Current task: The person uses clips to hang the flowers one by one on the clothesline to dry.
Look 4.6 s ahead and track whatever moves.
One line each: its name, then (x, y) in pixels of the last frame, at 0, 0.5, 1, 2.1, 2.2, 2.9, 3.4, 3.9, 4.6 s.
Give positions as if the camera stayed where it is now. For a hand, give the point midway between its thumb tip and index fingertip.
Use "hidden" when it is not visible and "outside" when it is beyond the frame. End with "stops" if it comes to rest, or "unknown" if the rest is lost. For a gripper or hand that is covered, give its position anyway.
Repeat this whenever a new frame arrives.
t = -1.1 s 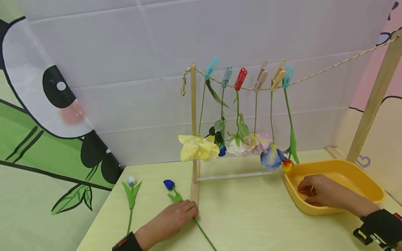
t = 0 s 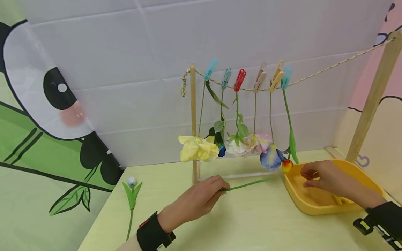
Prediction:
blue tulip: (222, 191) (248, 172) (276, 146) (298, 130) (298, 129) (299, 129) (301, 128) (290, 126) (293, 121)
orange clothespin: (309, 177) (305, 151) (307, 125) (317, 75) (317, 71) (304, 70) (299, 76) (299, 80) (300, 76)
left hand: (221, 192) (245, 175) (271, 153) (294, 128) (294, 126) (296, 123) (297, 122) (284, 126) (259, 163)
right hand: (294, 180) (294, 155) (299, 123) (318, 62) (318, 58) (304, 58) (298, 66) (301, 68) (312, 124)

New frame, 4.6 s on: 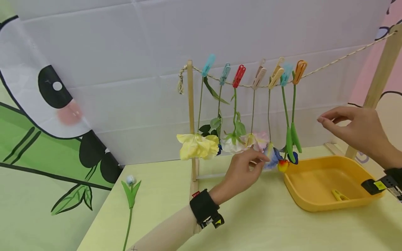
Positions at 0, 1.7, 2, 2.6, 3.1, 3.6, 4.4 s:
pale blue-white tulip: (131, 211) (131, 211) (131, 211) (130, 210) (131, 211) (145, 209) (165, 192)
yellow clothespin: (340, 196) (335, 193) (330, 189) (329, 188) (329, 188) (326, 186) (314, 165)
left hand: (259, 161) (144, 197) (139, 200) (127, 215) (130, 213) (144, 210) (168, 195)
right hand: (313, 121) (327, 191) (322, 187) (326, 190) (326, 190) (324, 188) (308, 165)

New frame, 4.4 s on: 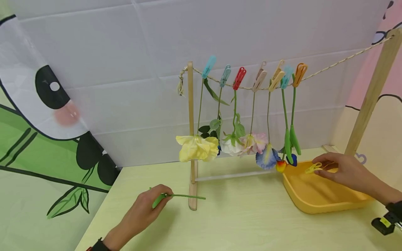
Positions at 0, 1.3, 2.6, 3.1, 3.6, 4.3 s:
pale blue-white tulip: (165, 195) (243, 186) (302, 134) (303, 126) (301, 126) hidden
yellow clothespin: (314, 168) (314, 139) (326, 74) (321, 67) (314, 71) hidden
left hand: (167, 197) (239, 184) (298, 131) (299, 124) (297, 122) unknown
right hand: (307, 167) (312, 138) (330, 65) (324, 57) (316, 60) unknown

